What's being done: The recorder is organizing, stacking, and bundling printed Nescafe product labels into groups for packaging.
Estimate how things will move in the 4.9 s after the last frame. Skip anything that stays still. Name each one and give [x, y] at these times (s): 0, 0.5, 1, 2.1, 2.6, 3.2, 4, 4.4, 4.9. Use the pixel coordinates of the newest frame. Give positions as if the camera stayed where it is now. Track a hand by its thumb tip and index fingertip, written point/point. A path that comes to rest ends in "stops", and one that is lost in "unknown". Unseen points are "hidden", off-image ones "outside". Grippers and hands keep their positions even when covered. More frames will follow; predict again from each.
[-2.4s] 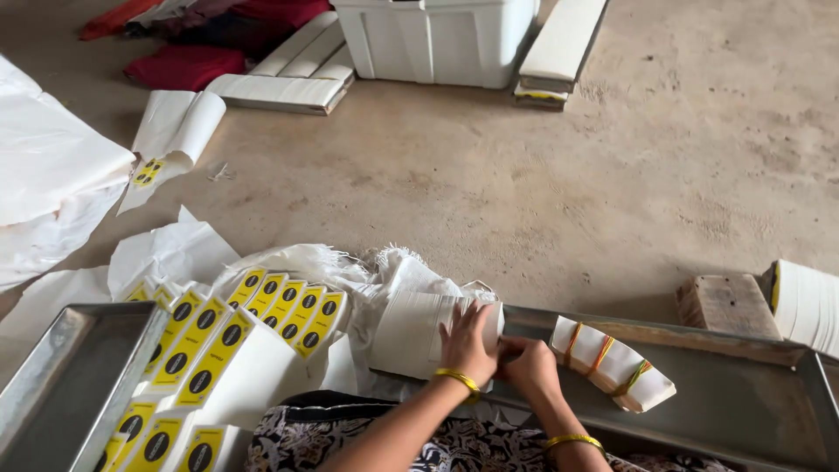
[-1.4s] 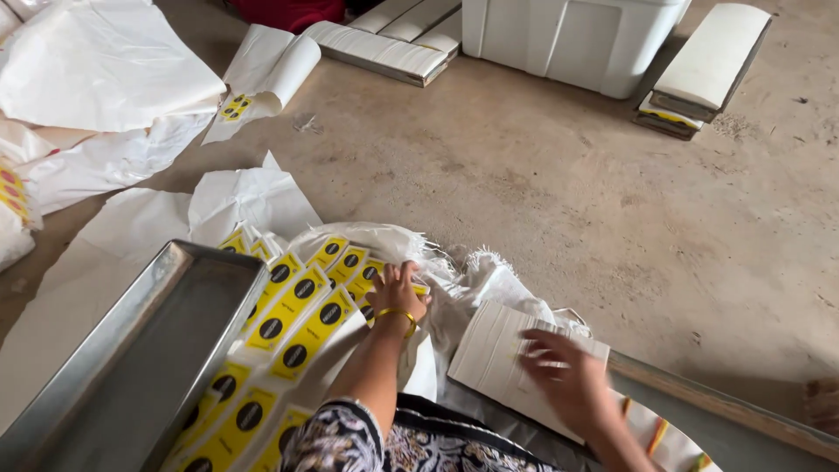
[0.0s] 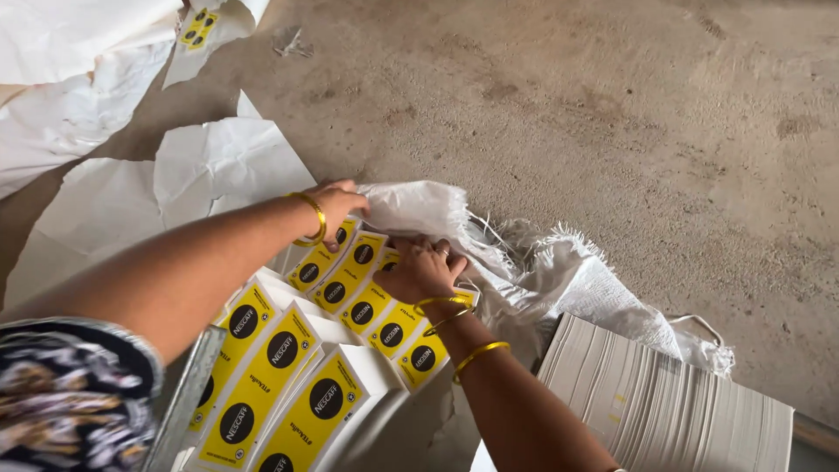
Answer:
bunch of yellow Nescafe labels: [383, 312] [385, 304] [381, 303] [385, 321] [360, 327] [512, 351] hidden hidden outside
left hand: [335, 256]/[360, 211] [347, 274]/[373, 232] [359, 241]/[382, 225] [341, 294]/[360, 263] [330, 398]/[241, 351] [318, 465]/[236, 412] unknown
right hand: [378, 279]/[398, 240] [385, 281]/[390, 241] [393, 265]/[399, 238] [354, 248]/[388, 275] [326, 293]/[365, 272] [500, 253]/[504, 236] unknown

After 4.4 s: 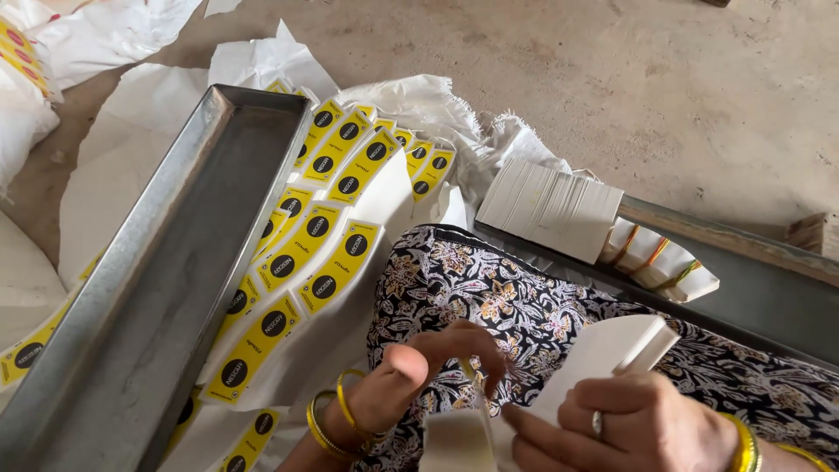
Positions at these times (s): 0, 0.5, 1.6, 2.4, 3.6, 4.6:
bunch of yellow Nescafe labels: [557, 400] [472, 356] [463, 369] [527, 352] [540, 352] [540, 352]
thin stack of yellow Nescafe labels: hidden hidden hidden [275, 362] [436, 279] [561, 240]
left hand: [393, 352]/[502, 376] [430, 354]/[422, 348] [408, 355]/[411, 344] [290, 348]/[289, 338] [374, 312]/[379, 262] [443, 259]/[453, 215]
right hand: [564, 437]/[519, 424] [476, 300]/[478, 273] [513, 362]/[506, 344] [550, 357]/[540, 349] [462, 291]/[439, 256] [520, 263]/[515, 256]

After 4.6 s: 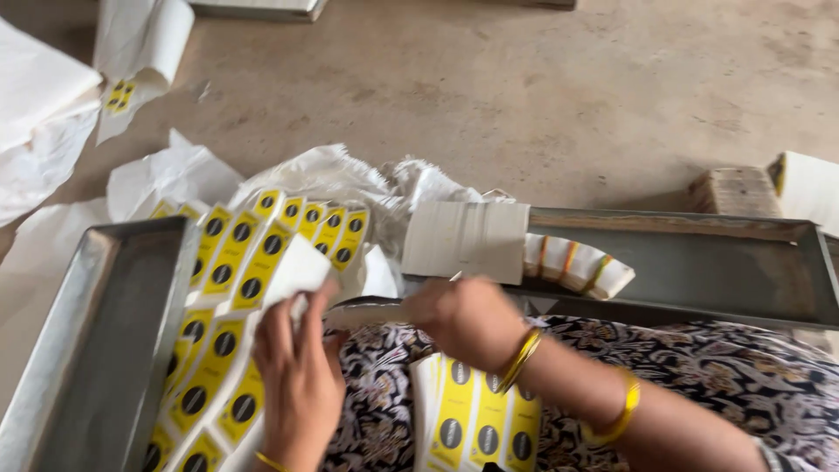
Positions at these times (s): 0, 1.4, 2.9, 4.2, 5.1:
rubber-banded bundle of white labels: [578, 265] [578, 265] [578, 265] [584, 244] [582, 260]
thin stack of yellow Nescafe labels: [452, 286] [531, 247] [526, 239] hidden hidden
left hand: [334, 343]/[329, 298] [508, 263]/[518, 209] [510, 258]/[525, 205] [531, 259]/[509, 189] [457, 410]/[443, 401]
right hand: [419, 319]/[413, 313] [531, 254]/[540, 256] [524, 270]/[534, 212] [582, 265]/[583, 230] [510, 423]/[536, 380]

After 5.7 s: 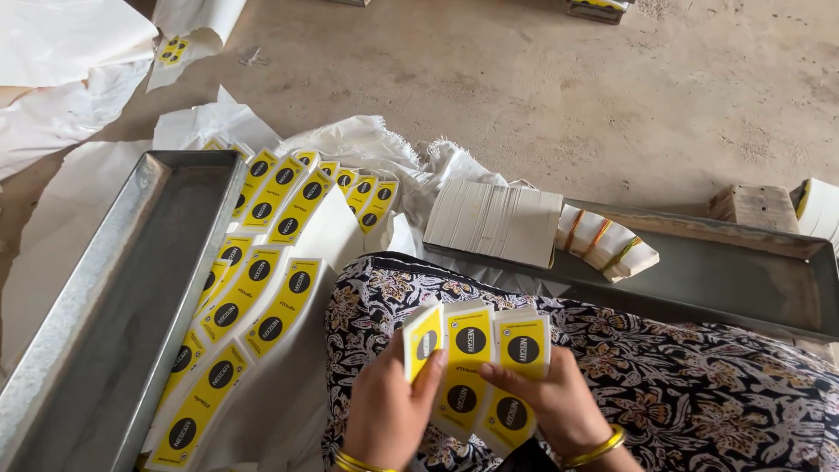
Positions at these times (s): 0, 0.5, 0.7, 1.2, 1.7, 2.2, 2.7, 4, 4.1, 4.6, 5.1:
bunch of yellow Nescafe labels: [472, 370] [476, 377] [473, 384] [470, 379] [517, 356] [488, 369] [501, 369] [503, 369] [492, 361] [380, 348] [371, 356]
thin stack of yellow Nescafe labels: hidden hidden hidden hidden [294, 334] [459, 366] [482, 372] hidden hidden hidden hidden
left hand: [433, 347]/[423, 332] [436, 352]/[418, 330] [425, 356]/[425, 326] [421, 355]/[429, 339] [279, 310]/[290, 311] [469, 346]/[486, 346] [506, 372]/[497, 330] [524, 348]/[514, 335] [512, 341]/[500, 326] [370, 376]/[327, 306] [288, 394]/[300, 336]
right hand: [492, 371]/[487, 359] [484, 383]/[488, 365] [490, 375]/[485, 347] [489, 374]/[484, 357] [529, 341]/[518, 335] [512, 347]/[501, 339] [522, 349]/[515, 341] [508, 340]/[493, 334] [500, 358]/[492, 329] [400, 370]/[374, 299] [391, 374]/[363, 303]

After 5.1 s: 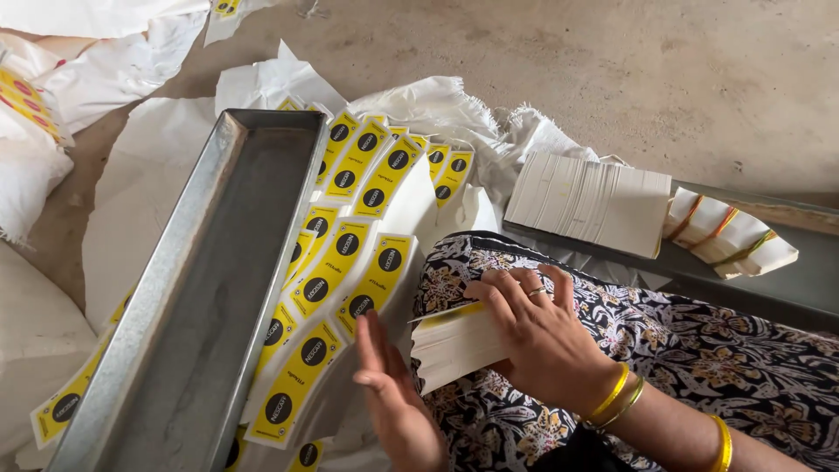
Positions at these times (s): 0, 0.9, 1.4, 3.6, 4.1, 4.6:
bunch of yellow Nescafe labels: [469, 341] [499, 314] [506, 308] hidden [478, 304] [508, 316]
left hand: [389, 375]/[391, 313] [458, 346]/[450, 269] [464, 344]/[459, 265] unknown
right hand: [491, 361]/[467, 285] [634, 250]/[566, 220] [502, 384]/[517, 256] unknown

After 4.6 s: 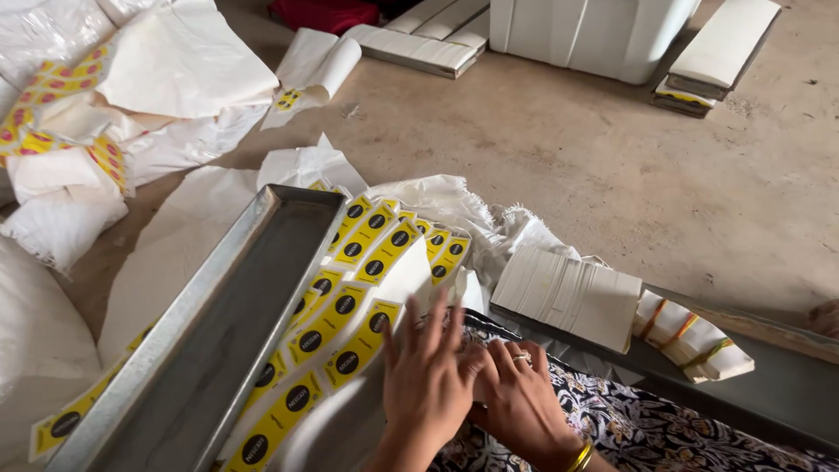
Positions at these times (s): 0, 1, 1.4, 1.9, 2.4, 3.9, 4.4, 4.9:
rubber-banded bundle of white labels: [691, 336] [691, 336] [691, 336] [691, 336] [714, 352] [779, 358] stops
bunch of yellow Nescafe labels: [475, 383] [466, 382] [462, 375] [451, 367] [833, 317] [665, 332] [660, 326] [659, 326]
left hand: [467, 336]/[437, 297] [460, 344]/[429, 283] [483, 384]/[452, 313] [418, 383]/[441, 322] [692, 340]/[733, 325] [653, 335]/[636, 283] [664, 352]/[645, 287] [629, 345]/[645, 299]
right hand: [462, 408]/[471, 344] [459, 398]/[464, 345] [460, 403]/[475, 347] [483, 404]/[484, 348] [827, 324]/[834, 345] [663, 326]/[685, 322] [672, 337]/[686, 310] [678, 339]/[688, 308]

